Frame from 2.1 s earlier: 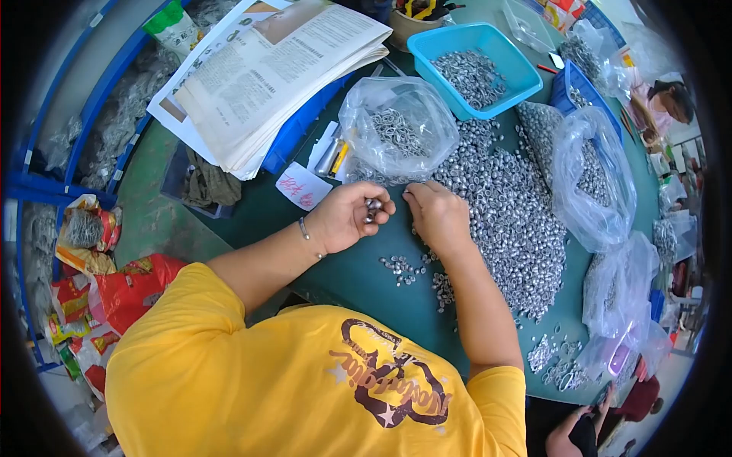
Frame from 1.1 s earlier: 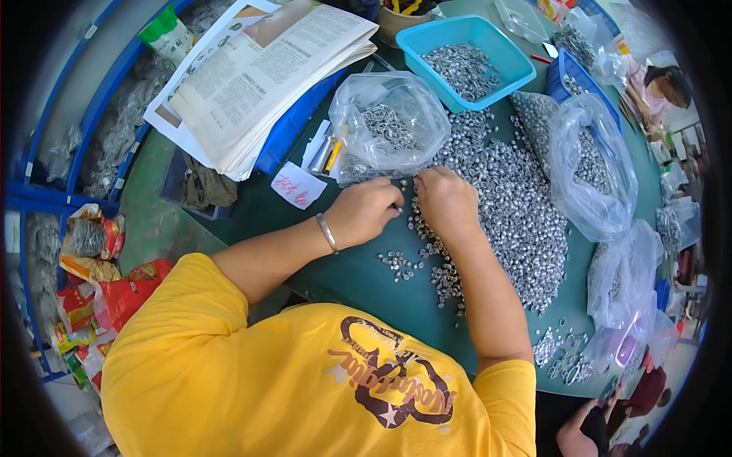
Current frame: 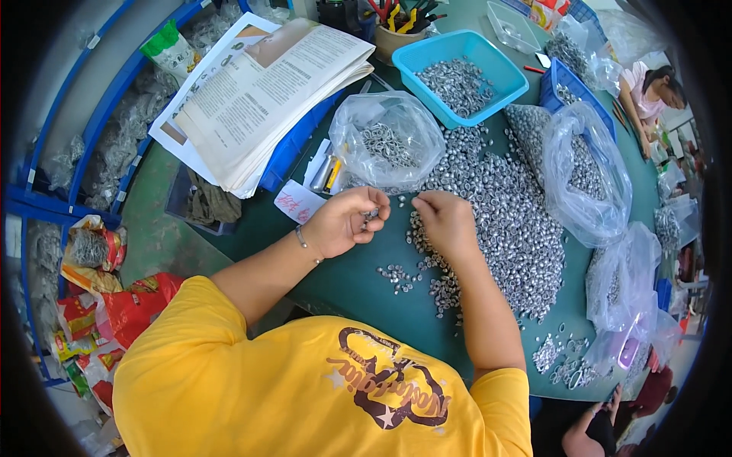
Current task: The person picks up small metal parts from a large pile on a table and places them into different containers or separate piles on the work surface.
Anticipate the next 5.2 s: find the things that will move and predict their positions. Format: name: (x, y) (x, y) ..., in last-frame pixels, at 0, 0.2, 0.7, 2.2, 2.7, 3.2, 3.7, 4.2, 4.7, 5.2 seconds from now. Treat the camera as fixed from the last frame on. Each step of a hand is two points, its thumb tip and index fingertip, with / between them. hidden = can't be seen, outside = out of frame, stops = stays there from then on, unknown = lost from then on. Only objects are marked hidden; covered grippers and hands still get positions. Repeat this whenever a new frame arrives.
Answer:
handful of small silver metal parts: (371, 216) hidden hidden (388, 241) hidden hidden hidden hidden hidden (400, 218)
handful of small silver metal parts: (472, 223) (477, 226) hidden (475, 258) hidden hidden hidden hidden hidden (464, 286)
left hand: (372, 205)/(380, 203) (399, 205)/(406, 196) (403, 215)/(404, 210) (397, 225)/(407, 224) (427, 211)/(429, 210) (447, 220)/(440, 214) (460, 222)/(456, 225) (453, 241)/(452, 234) (438, 241)/(432, 246) (410, 198)/(412, 215)
right hand: (418, 204)/(423, 202) (479, 204)/(466, 205) (440, 217)/(440, 221) (475, 242)/(465, 242) (426, 224)/(433, 225) (446, 220)/(447, 216) (452, 229)/(455, 225) (463, 243)/(466, 242) (435, 258)/(441, 250) (465, 284)/(453, 280)

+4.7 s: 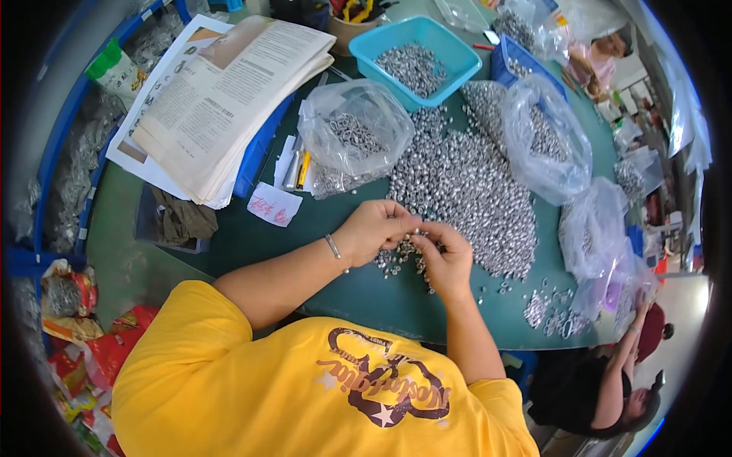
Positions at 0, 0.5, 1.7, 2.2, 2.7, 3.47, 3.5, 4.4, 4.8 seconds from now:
handful of small silver metal parts: hidden (375, 203) (388, 232) (383, 223) (379, 211) (413, 234) (413, 234) hidden hidden
handful of small silver metal parts: hidden (448, 257) (441, 244) (449, 245) (439, 230) (460, 253) (460, 253) (560, 164) hidden
left hand: (415, 219)/(409, 226) (381, 182)/(386, 198) (403, 218)/(413, 215) (393, 204)/(402, 202) (403, 212)/(399, 209) (423, 214)/(434, 221) (422, 215)/(435, 221) (389, 203)/(394, 183) (368, 245)/(375, 233)
right hand: (414, 237)/(418, 228) (449, 256)/(437, 254) (438, 226)/(432, 223) (445, 219)/(435, 216) (420, 221)/(421, 219) (467, 234)/(458, 224) (467, 234)/(458, 225) (572, 150)/(563, 148) (491, 224)/(487, 213)

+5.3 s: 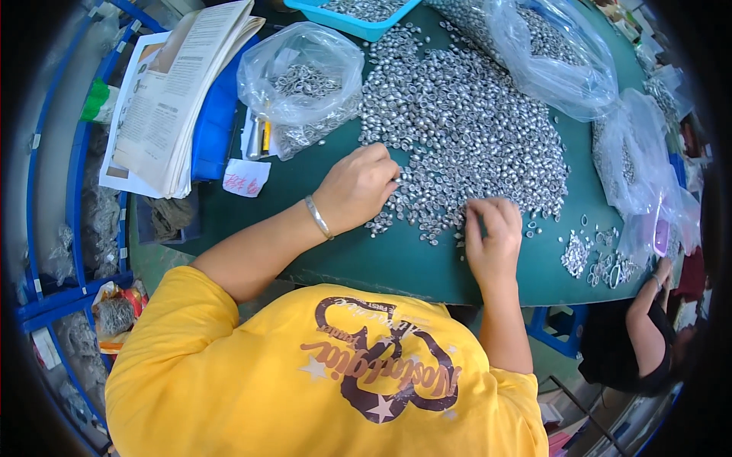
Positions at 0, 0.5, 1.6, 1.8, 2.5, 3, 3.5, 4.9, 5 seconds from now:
handful of small silver metal parts: hidden (410, 199) hidden hidden (421, 168) (420, 177) hidden (390, 157) (389, 158)
handful of small silver metal parts: hidden (463, 200) (491, 186) (489, 200) (477, 188) (467, 180) hidden (491, 150) (493, 152)
left hand: (394, 183)/(392, 176) (406, 199)/(414, 191) (408, 158)/(410, 154) (417, 161)/(417, 157) (410, 161)/(420, 167) (407, 166)/(420, 170) (447, 155)/(444, 149) (391, 139)/(403, 139) (391, 139)/(403, 138)
right hand: (474, 211)/(475, 203) (466, 203)/(464, 196) (492, 188)/(490, 180) (492, 197)/(486, 188) (450, 160)/(457, 155) (476, 176)/(467, 168) (460, 158)/(460, 156) (474, 141)/(479, 137) (476, 144)/(479, 143)

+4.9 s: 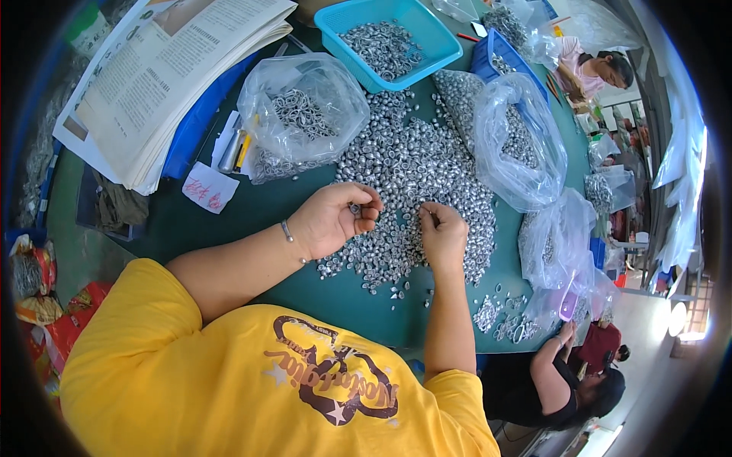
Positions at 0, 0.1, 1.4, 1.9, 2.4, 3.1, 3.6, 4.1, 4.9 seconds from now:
handful of small silver metal parts: (356, 210) (355, 211) hidden hidden (391, 222) (392, 220) (349, 195) hidden hidden
handful of small silver metal parts: (436, 219) (437, 221) hidden hidden hidden (440, 244) hidden hidden hidden
left hand: (362, 194)/(372, 197) (362, 194)/(373, 197) (401, 220)/(399, 216) (404, 217)/(403, 216) (385, 219)/(393, 215) (382, 217)/(393, 213) (362, 178)/(365, 187) (370, 190)/(375, 193) (389, 205)/(387, 201)
right hand: (424, 208)/(428, 206) (425, 211)/(426, 210) (418, 213)/(421, 207) (463, 238)/(453, 241) (427, 214)/(430, 212) (457, 217)/(455, 215) (384, 255)/(389, 246) (419, 196)/(421, 194) (416, 197)/(414, 189)

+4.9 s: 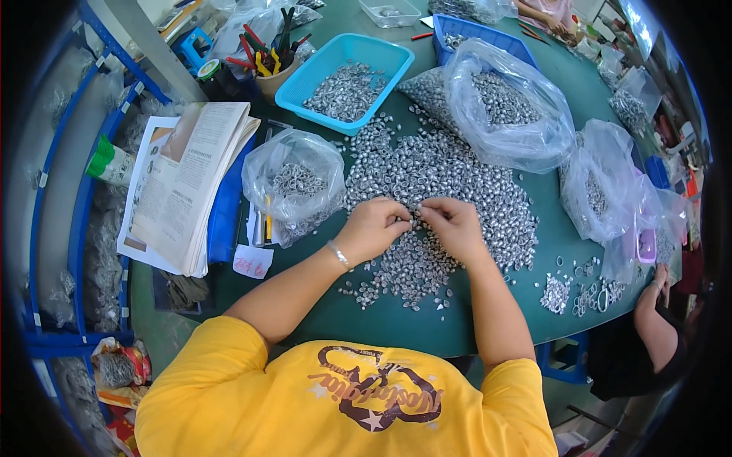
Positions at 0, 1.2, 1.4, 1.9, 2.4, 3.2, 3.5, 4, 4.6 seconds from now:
handful of small silver metal parts: hidden hidden hidden hidden (372, 240) (375, 222) (374, 219) (359, 233) hidden
handful of small silver metal parts: hidden hidden hidden hidden (446, 235) (419, 190) (427, 196) (441, 205) hidden
left hand: (407, 225)/(404, 223) (389, 213)/(385, 209) (396, 210)/(391, 206) (396, 218)/(394, 210) (373, 224)/(381, 222) (363, 221)/(373, 218) (363, 220)/(369, 214) (356, 220)/(361, 214) (378, 229)/(376, 226)
right hand: (428, 208)/(424, 201) (417, 208)/(418, 203) (418, 207)/(420, 205) (410, 215)/(411, 209) (444, 217)/(436, 219) (424, 189)/(421, 190) (404, 193)/(403, 188) (440, 185)/(435, 195) (416, 216)/(416, 212)

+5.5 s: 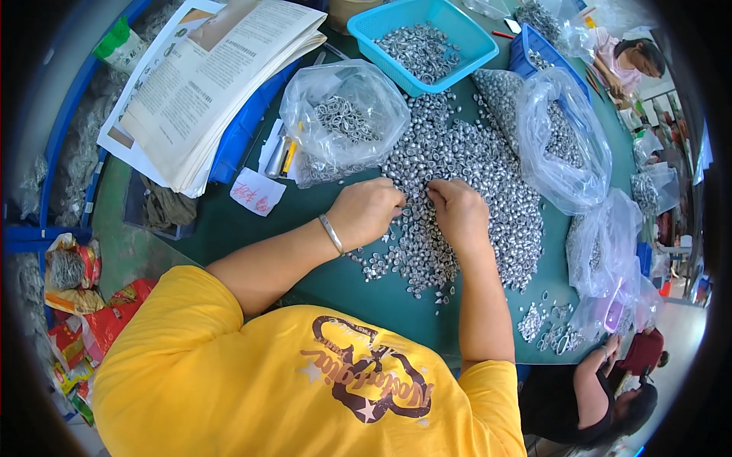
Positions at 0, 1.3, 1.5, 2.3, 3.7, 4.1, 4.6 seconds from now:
handful of small silver metal parts: hidden (378, 197) hidden hidden (406, 205) (368, 204) (371, 212)
left hand: (398, 213)/(399, 205) (397, 166)/(402, 178) (398, 172)/(401, 176) (416, 198)/(412, 196) (397, 203)/(402, 208) (391, 182)/(400, 186) (397, 189)/(403, 199)
right hand: (436, 191)/(436, 187) (432, 202)/(434, 196) (435, 192)/(435, 188) (465, 201)/(457, 199) (425, 220)/(420, 215) (469, 225)/(464, 221) (427, 229)/(423, 221)

